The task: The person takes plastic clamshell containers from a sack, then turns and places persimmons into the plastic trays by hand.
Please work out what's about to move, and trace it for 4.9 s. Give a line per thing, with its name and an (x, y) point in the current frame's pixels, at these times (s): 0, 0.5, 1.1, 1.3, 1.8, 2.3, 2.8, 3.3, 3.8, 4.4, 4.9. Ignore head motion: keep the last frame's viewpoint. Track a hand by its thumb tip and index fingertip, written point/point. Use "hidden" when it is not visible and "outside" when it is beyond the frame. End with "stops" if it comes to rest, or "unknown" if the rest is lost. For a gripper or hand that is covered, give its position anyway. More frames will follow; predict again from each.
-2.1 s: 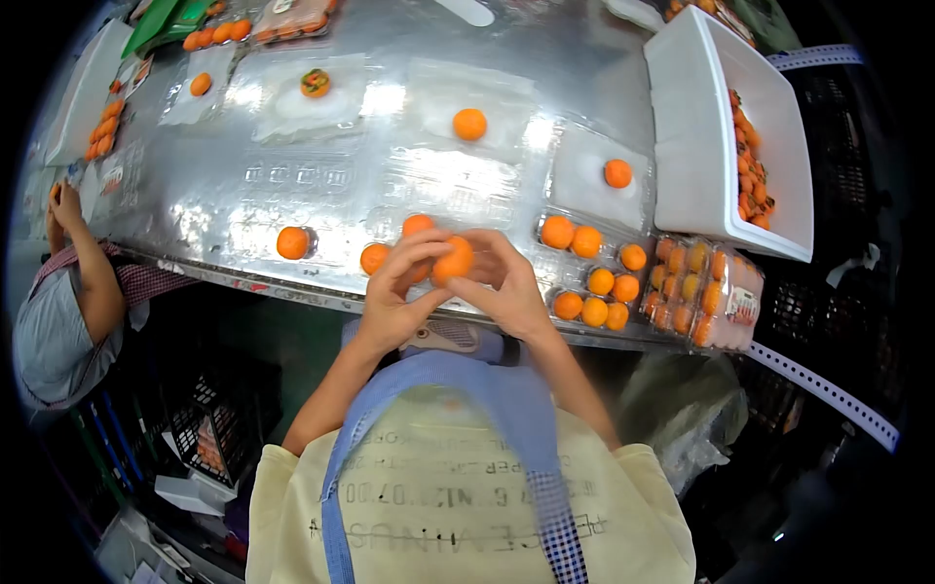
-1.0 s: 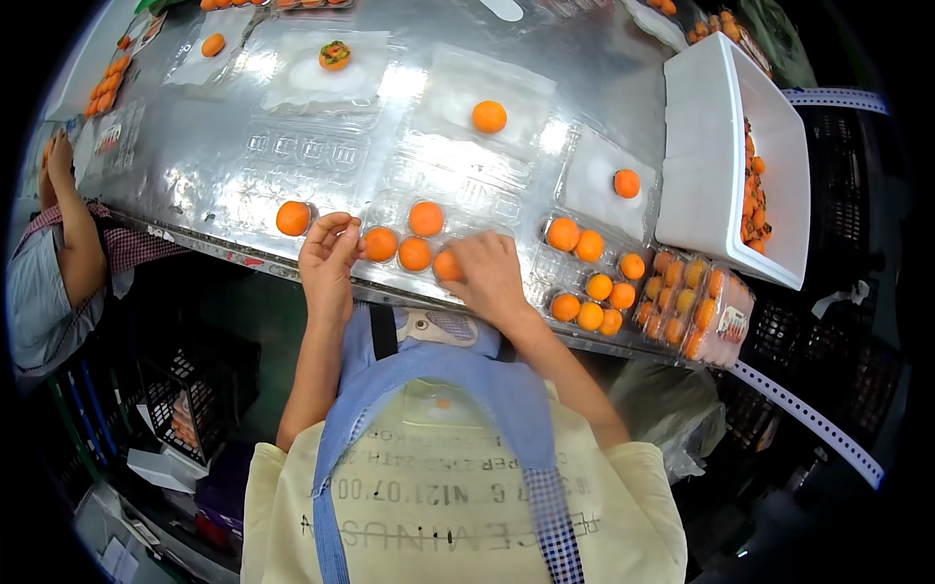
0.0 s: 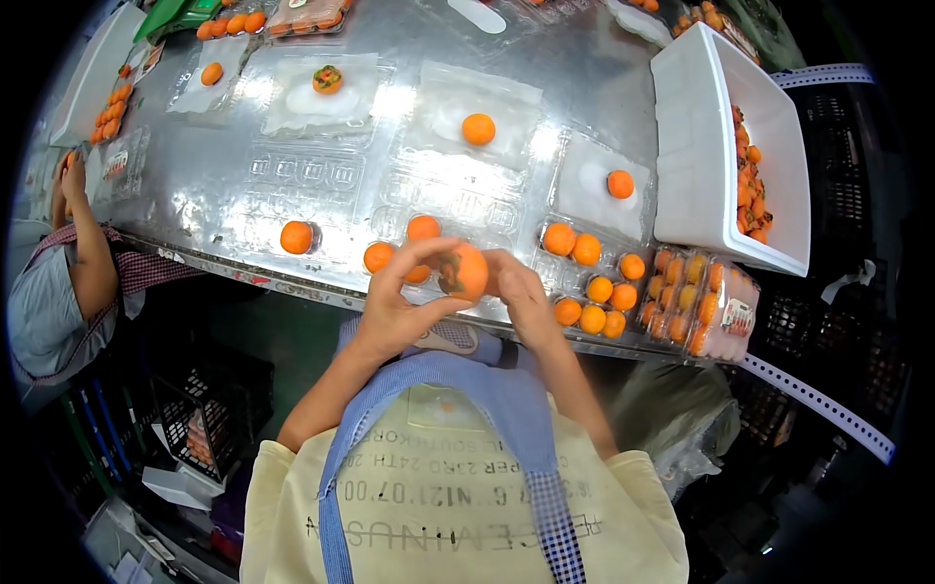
orange persimmon: (463, 272) (468, 271) (463, 269) (475, 276) (628, 255) (613, 259) stops
orange persimmon: (424, 231) (424, 231) (424, 231) (424, 231) (424, 231) (424, 231) (424, 231) (424, 231) (420, 230) (443, 223) (492, 278)
left hand: (464, 307)/(457, 242) (466, 303)/(457, 243) (457, 287)/(456, 241) (461, 291)/(459, 244) (461, 277)/(462, 254) (448, 271)/(452, 253) (412, 250)/(412, 235) (366, 233)/(366, 219) (347, 250)/(340, 236) (398, 209)/(427, 200) (478, 278)/(478, 251)
right hand: (486, 275)/(472, 252) (460, 297)/(478, 245) (462, 294)/(477, 249) (472, 299)/(487, 254) (623, 268)/(639, 245) (613, 273)/(619, 246) (634, 268)/(642, 250) (574, 272)/(577, 261) (412, 238)/(417, 232) (446, 258)/(466, 209) (488, 310)/(506, 257)

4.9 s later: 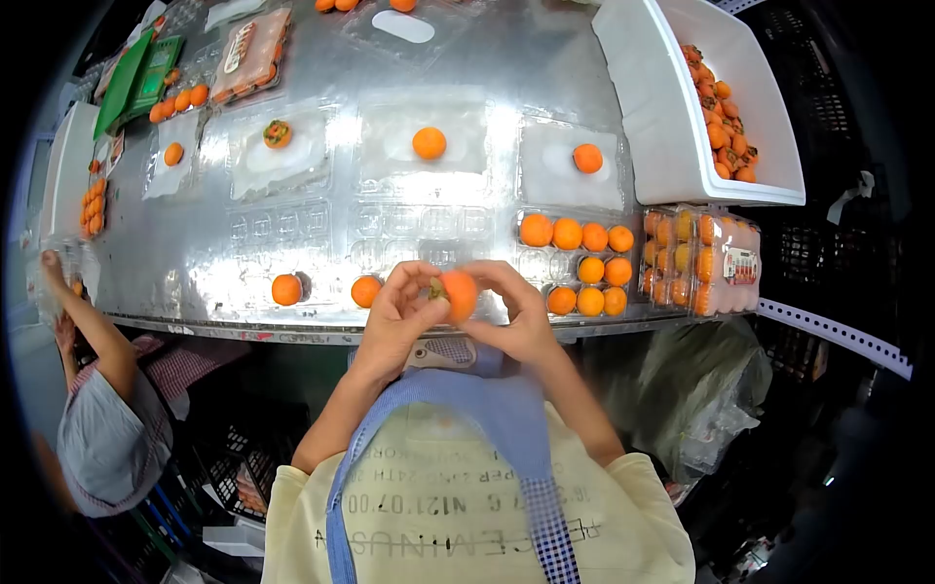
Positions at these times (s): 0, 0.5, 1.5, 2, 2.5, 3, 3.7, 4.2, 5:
orange persimmon: (454, 295) (457, 289) (453, 284) (443, 286) (435, 287) (440, 287) (449, 320) (444, 319) (454, 286)
left hand: (441, 298)/(438, 270) (423, 280)/(453, 271) (430, 282)/(436, 264) (412, 272)/(445, 274) (409, 269)/(451, 279) (408, 270)/(455, 282) (438, 290)/(452, 333) (419, 272)/(457, 311) (424, 271)/(464, 305)
right hand: (461, 325)/(465, 270) (459, 299)/(456, 264) (450, 302)/(454, 261) (442, 313)/(445, 261) (446, 312)/(441, 262) (443, 311)/(446, 262) (454, 328)/(452, 302) (464, 342)/(440, 292) (463, 292)/(450, 270)

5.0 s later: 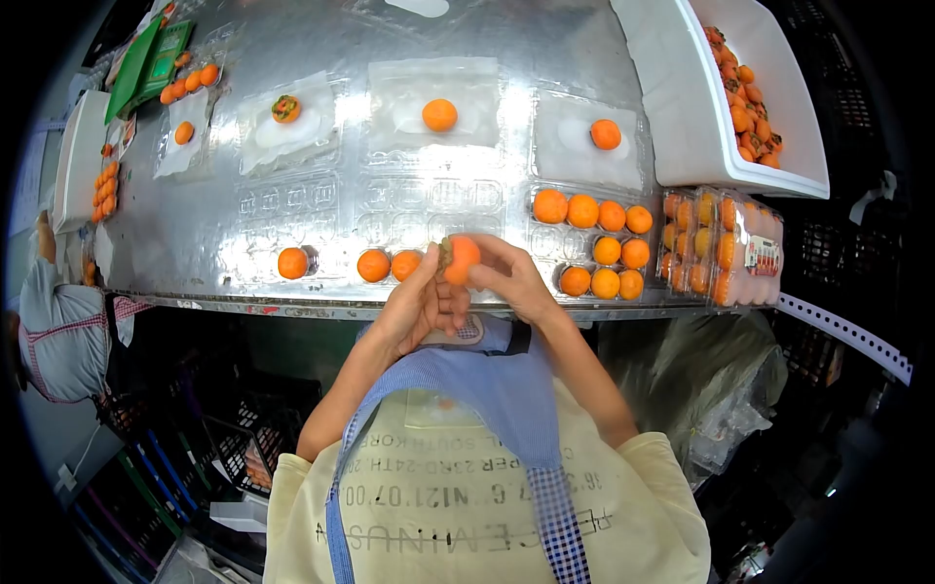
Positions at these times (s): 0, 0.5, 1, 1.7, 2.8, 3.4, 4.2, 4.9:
orange persimmon: (459, 260) (458, 266) (461, 258) (446, 263) (568, 272) (547, 278) (535, 278) (535, 278)
orange persimmon: (408, 266) (408, 266) (408, 266) hidden hidden hidden (389, 268) (387, 274)
left hand: (427, 243)/(470, 280) (456, 262)/(466, 240) (471, 286)/(462, 231) (458, 299)/(445, 230) (450, 267)/(451, 248) (446, 268)/(447, 252) (379, 280)/(357, 253) (377, 274)/(357, 252)
right hand: (468, 266)/(457, 243) (467, 252)/(450, 257) (481, 240)/(452, 265) (475, 273)/(452, 260) (561, 286)/(580, 257) (541, 296)/(557, 267) (404, 281)/(396, 257) (404, 289)/(398, 253)

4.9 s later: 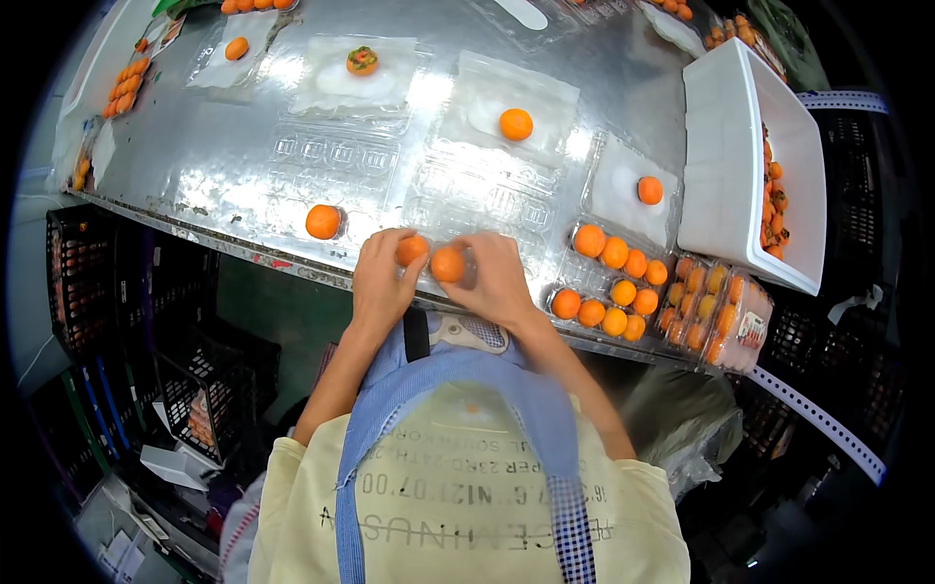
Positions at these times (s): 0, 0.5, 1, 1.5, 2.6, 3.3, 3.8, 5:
orange persimmon: (449, 264) (482, 267) (765, 226) hidden hidden hidden hidden hidden
orange persimmon: (412, 251) (422, 249) (422, 249) (411, 247) (592, 207) hidden hidden hidden
orange persimmon: (516, 124) (516, 124) (516, 124) (516, 124) (516, 124) (510, 126) (509, 157) (644, 253)
clear plastic clamshell container: (494, 185) (494, 185) (494, 185) (494, 185) (494, 185) (494, 185) (485, 202) (418, 162)
left hand: (424, 260)/(410, 232) (483, 298)/(476, 239) (447, 270)/(434, 219) (376, 237)/(372, 213) (423, 247)/(422, 222) (449, 234)/(416, 186) (456, 150)/(452, 159) (337, 146)/(331, 159)
right hand: (450, 282)/(457, 246) (489, 296)/(506, 246) (781, 255)/(765, 215) (418, 269)/(417, 237) (610, 213)/(581, 192) (503, 140)/(514, 109) (506, 160)/(515, 134) (635, 268)/(672, 247)

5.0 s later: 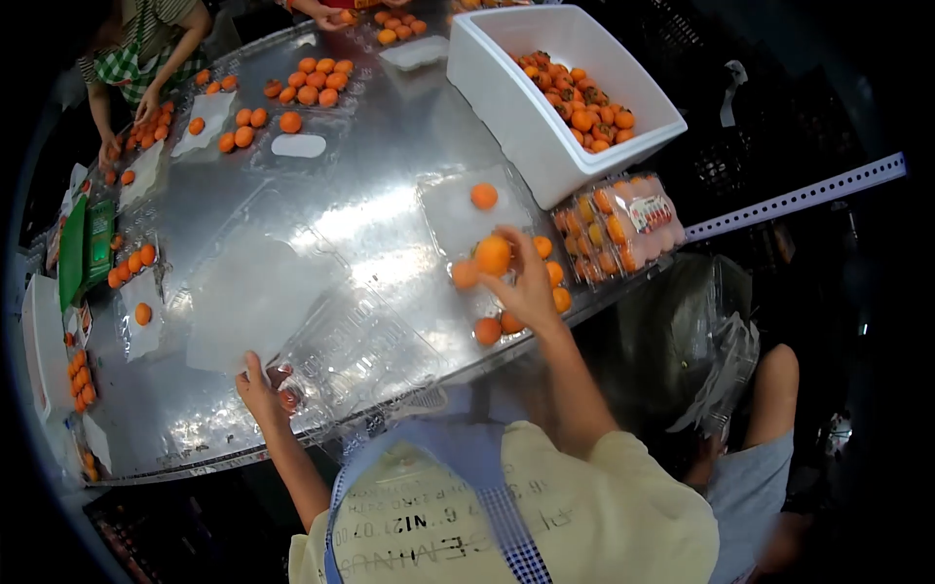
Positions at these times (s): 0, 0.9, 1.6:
orange persimmon: (492, 255) (509, 291) (503, 291)
left hand: (249, 351)/(254, 360) (255, 372)/(258, 376) (257, 370)/(262, 379)
right hand: (482, 277)/(495, 239) (511, 305)/(511, 275) (509, 299)/(503, 278)

